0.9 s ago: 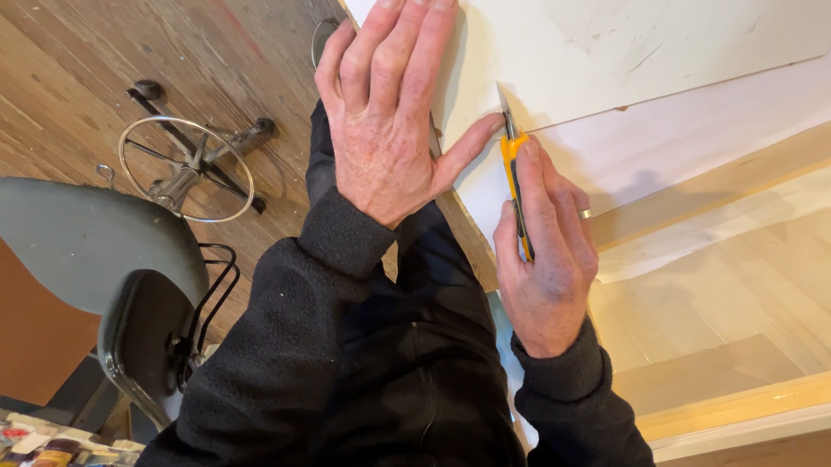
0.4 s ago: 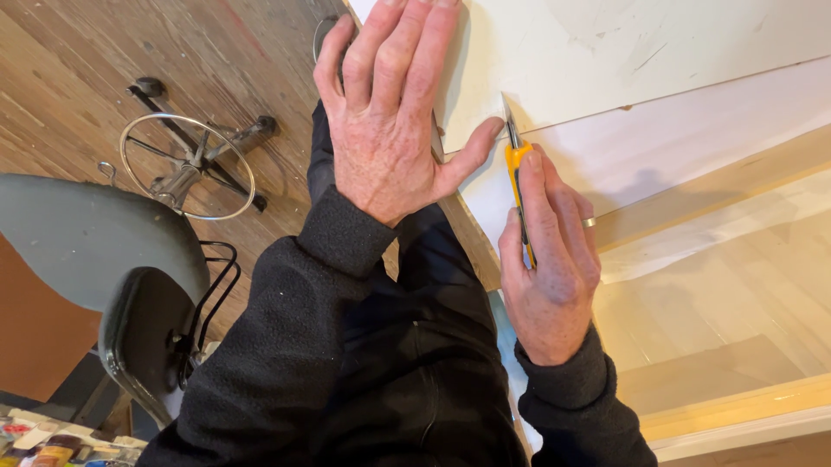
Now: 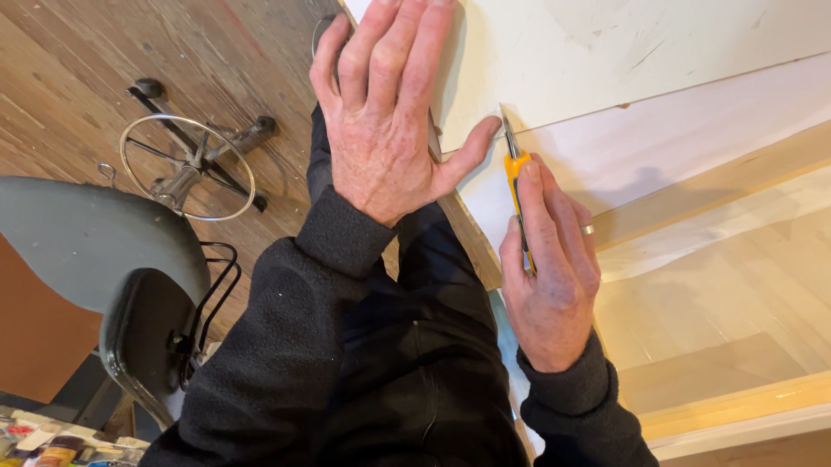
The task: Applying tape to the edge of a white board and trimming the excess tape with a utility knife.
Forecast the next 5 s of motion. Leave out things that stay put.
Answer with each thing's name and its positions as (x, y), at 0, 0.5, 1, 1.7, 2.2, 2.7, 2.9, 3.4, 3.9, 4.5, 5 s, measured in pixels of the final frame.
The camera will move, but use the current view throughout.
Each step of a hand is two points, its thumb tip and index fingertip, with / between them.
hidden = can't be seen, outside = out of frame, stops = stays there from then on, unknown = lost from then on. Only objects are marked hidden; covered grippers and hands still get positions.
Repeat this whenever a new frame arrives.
yellow and black utility knife: (518, 191) (523, 177) (520, 171) (518, 176) (520, 183) (523, 192) (528, 176) (523, 169) (520, 177) (520, 191) (521, 172)
right hand: (517, 227)/(525, 168) (514, 215)/(531, 153) (513, 210)/(526, 147) (514, 214)/(526, 151) (517, 221)/(529, 159) (520, 234)/(534, 168) (519, 217)/(540, 157) (514, 209)/(530, 146) (519, 215)/(528, 150) (520, 227)/(530, 165) (514, 210)/(531, 148)

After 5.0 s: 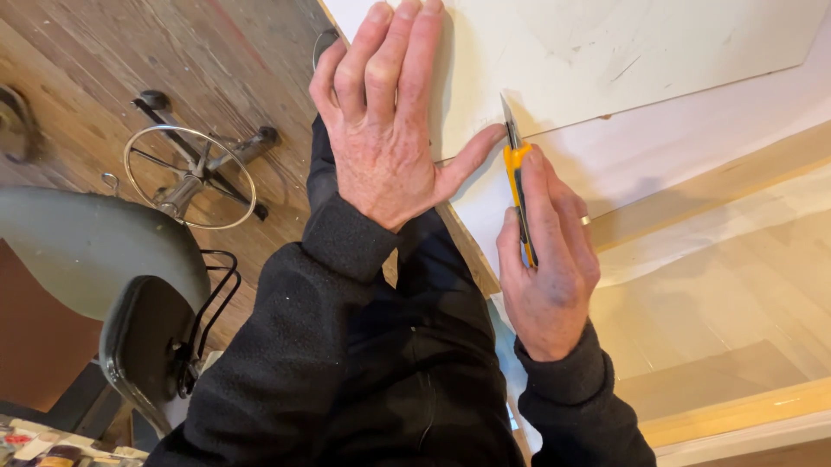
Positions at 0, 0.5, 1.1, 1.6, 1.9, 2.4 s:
yellow and black utility knife: (518, 182) (516, 178) (515, 179) (517, 185) (525, 197) (574, 285)
left hand: (510, 118)/(433, 16) (507, 116)/(434, 14) (491, 115)/(430, 16) (494, 112)/(430, 8) (500, 108)/(436, 4) (525, 157)/(502, 24)
right hand: (512, 219)/(527, 159) (511, 214)/(525, 154) (515, 218)/(521, 155) (518, 224)/(524, 163) (523, 236)/(532, 173) (538, 304)/(603, 260)

